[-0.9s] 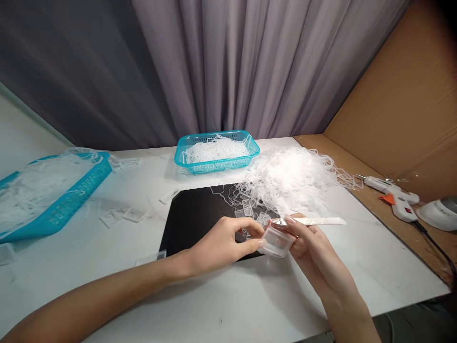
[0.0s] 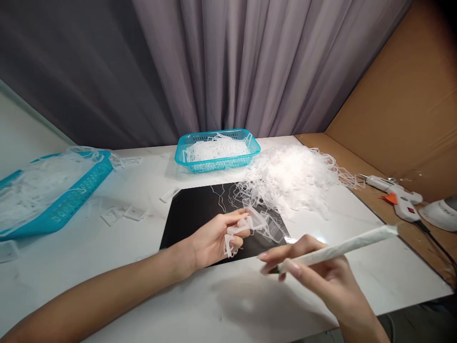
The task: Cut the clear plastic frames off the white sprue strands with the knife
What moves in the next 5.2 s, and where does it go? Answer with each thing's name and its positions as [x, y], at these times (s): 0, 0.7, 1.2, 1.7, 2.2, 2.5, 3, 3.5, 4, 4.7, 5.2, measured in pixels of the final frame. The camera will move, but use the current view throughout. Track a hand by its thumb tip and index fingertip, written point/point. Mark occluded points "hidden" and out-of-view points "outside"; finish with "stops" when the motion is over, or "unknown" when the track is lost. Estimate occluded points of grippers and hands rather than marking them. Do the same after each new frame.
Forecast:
craft knife with white wrapped handle: [334, 251] [232, 202] [189, 216] [210, 224] [219, 219] [221, 217] [224, 217] [226, 216] [227, 217] [236, 229] [235, 240]
white sprue strand with clear frames: [244, 229] [201, 271] [185, 274] [180, 273] [189, 264] [190, 263] [190, 259] [189, 260] [191, 258] [190, 258] [186, 263]
left hand: [247, 219]/[250, 214] [211, 252]/[217, 266] [183, 270]/[194, 264] [185, 255]/[194, 259] [191, 251]/[197, 253] [194, 248]/[198, 262] [192, 245]/[196, 255] [192, 243]/[194, 250] [193, 245]/[196, 253] [190, 242]/[194, 249] [192, 241]/[195, 249]
right hand: [287, 253]/[290, 268] [207, 230]/[213, 240] [177, 249]/[186, 250] [196, 240]/[199, 242] [203, 233]/[208, 235] [200, 233]/[209, 237] [201, 229]/[210, 238] [201, 229]/[208, 241] [202, 231]/[208, 248] [201, 236]/[205, 244] [200, 243]/[197, 248]

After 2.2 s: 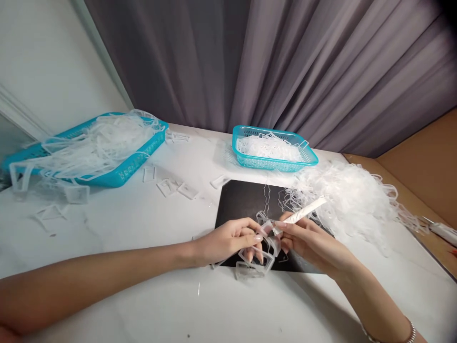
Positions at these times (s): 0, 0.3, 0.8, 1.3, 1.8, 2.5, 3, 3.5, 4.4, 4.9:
craft knife with white wrapped handle: [300, 214] [304, 214] [306, 214] [310, 214] [309, 215] [325, 231] [325, 242] [351, 258] [366, 270] [376, 279]
left hand: [266, 239]/[266, 242] [266, 236]/[265, 251] [263, 232]/[262, 243] [263, 231]/[260, 238] [260, 232]/[259, 241] [258, 228]/[258, 236] [261, 227]/[259, 237] [258, 227]/[255, 236] [254, 218]/[252, 225] [260, 227]/[259, 234]
right hand: [278, 223]/[280, 227] [277, 223]/[282, 230] [276, 219]/[281, 231] [276, 219]/[279, 233] [274, 221]/[277, 240] [274, 226]/[276, 236] [273, 233]/[268, 237] [289, 244]/[281, 242] unknown

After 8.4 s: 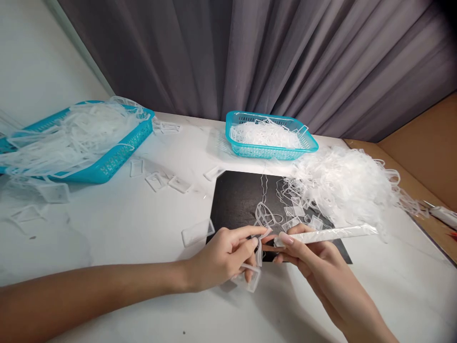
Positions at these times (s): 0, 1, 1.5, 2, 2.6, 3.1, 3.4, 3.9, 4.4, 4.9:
craft knife with white wrapped handle: [325, 235] [328, 237] [332, 238] [338, 241] [332, 236] [335, 237] [341, 241] [338, 244] [335, 230] [336, 230]
white sprue strand with clear frames: [252, 267] [253, 267] [252, 267] [254, 271] [254, 271] [253, 271] [253, 272] [254, 271] [261, 257] [275, 248]
left hand: [258, 241]/[271, 233] [257, 247]/[268, 230] [263, 242]/[268, 223] [266, 246]/[270, 223] [263, 247]/[270, 224] [262, 247]/[269, 222] [262, 251]/[269, 223] [264, 244]/[266, 221] [255, 239]/[270, 235] [254, 234]/[267, 234]
right hand: [283, 234]/[276, 246] [275, 238]/[276, 255] [277, 234]/[275, 250] [277, 231]/[270, 243] [278, 232]/[274, 244] [277, 234]/[274, 248] [276, 235]/[272, 249] [275, 235]/[268, 238] [301, 230]/[304, 243] [336, 227]/[339, 226]

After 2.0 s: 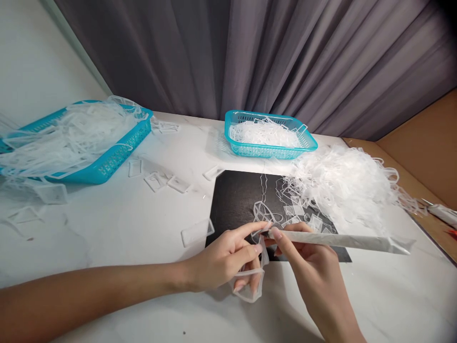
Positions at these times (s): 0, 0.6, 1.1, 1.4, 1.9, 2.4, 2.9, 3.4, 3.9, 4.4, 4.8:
craft knife with white wrapped handle: [337, 240] [332, 235] [334, 236] [340, 240] [337, 243] [335, 229] [335, 229] [317, 230] [380, 265] [314, 250] [301, 230]
white sprue strand with clear frames: [253, 271] [253, 271] [252, 270] [253, 272] [253, 270] [261, 257] [275, 247] [260, 267] [275, 257] [259, 260] [264, 264]
left hand: [265, 246]/[270, 223] [263, 247]/[269, 223] [262, 246]/[268, 222] [262, 251]/[268, 222] [263, 244]/[265, 220] [255, 238]/[270, 234] [254, 233]/[266, 233] [272, 248]/[261, 262] [256, 225]/[246, 242] [252, 223]/[245, 239] [257, 239]/[251, 253]
right hand: [276, 230]/[269, 242] [277, 231]/[274, 244] [276, 233]/[273, 248] [276, 235]/[272, 248] [275, 234]/[268, 238] [301, 230]/[303, 242] [336, 226]/[339, 225] [289, 240]/[300, 249] [366, 284]/[372, 295] [291, 261]/[305, 273] [277, 235]/[283, 242]

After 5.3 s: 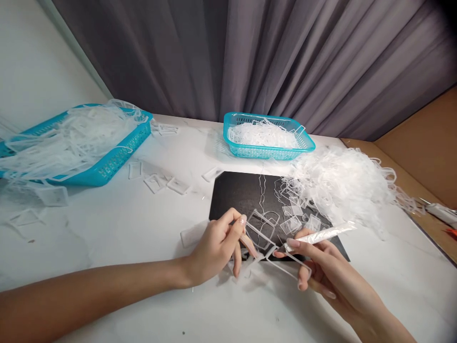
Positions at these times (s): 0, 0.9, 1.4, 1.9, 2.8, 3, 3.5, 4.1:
craft knife with white wrapped handle: [318, 236] [325, 227] [336, 237] [344, 250] [334, 257] [337, 254] [354, 233] [345, 227]
white sprue strand with clear frames: [263, 257] [265, 252] [255, 262] [263, 250] [263, 251] [265, 251] [272, 253] [281, 256]
left hand: [247, 218]/[241, 234] [269, 259]/[261, 234] [261, 250]/[268, 246] [262, 252]/[266, 257] [258, 257]/[261, 262] [258, 257]/[259, 263] [251, 257]/[250, 261] [259, 271]/[253, 273]
right hand: [287, 238]/[297, 249] [288, 229]/[293, 241] [293, 249]/[291, 262] [286, 254]/[282, 262] [282, 254]/[276, 263] [286, 251]/[281, 262] [304, 251]/[305, 260] [327, 240]/[335, 245]

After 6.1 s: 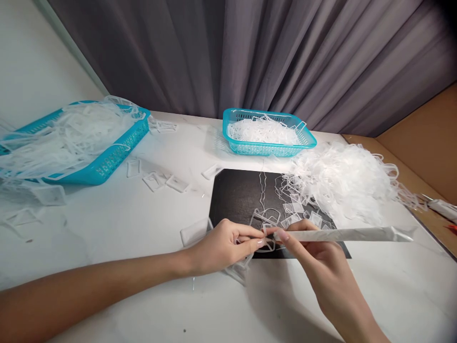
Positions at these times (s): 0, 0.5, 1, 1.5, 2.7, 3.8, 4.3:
craft knife with white wrapped handle: [339, 234] [351, 244] [344, 248] [350, 275] [324, 176] [291, 211] [296, 211]
short sprue piece with clear frames: [264, 219] [264, 219] [264, 219] [264, 219] [250, 225] [250, 219] [250, 217]
left hand: [267, 242]/[267, 258] [266, 239]/[261, 256] [263, 243]/[262, 255] [259, 247]/[260, 258] [254, 208]/[261, 207] [258, 215]/[259, 193] [257, 222]/[257, 192]
right hand: [281, 229]/[277, 244] [281, 235]/[272, 234] [278, 240]/[269, 240] [280, 241]/[269, 234] [287, 191]/[286, 197] [264, 220]/[267, 231] [262, 224]/[263, 231]

